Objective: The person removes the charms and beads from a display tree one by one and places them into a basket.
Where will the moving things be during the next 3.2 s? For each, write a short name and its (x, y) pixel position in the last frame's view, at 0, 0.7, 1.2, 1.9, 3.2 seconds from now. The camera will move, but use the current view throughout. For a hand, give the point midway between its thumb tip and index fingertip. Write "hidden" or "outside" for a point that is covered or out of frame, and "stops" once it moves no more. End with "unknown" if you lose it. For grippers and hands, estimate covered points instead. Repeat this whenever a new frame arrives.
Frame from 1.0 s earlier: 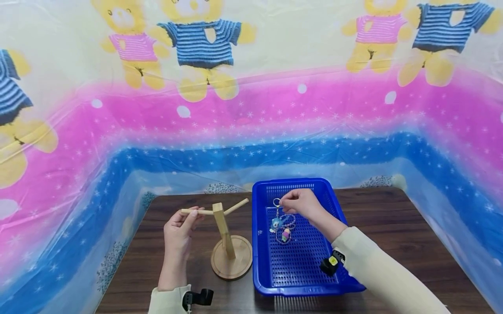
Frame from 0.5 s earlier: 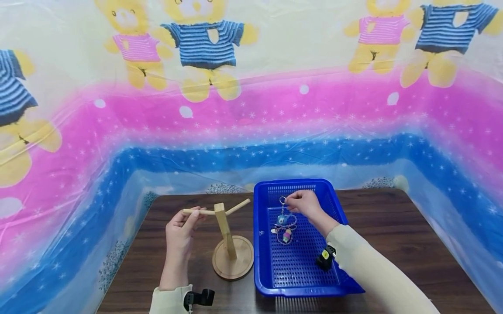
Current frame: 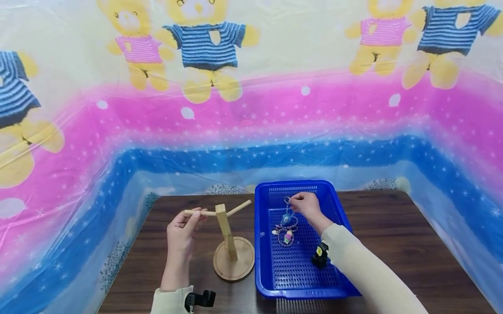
right hand: (284, 198) (287, 203) (293, 214) (299, 220) (302, 225)

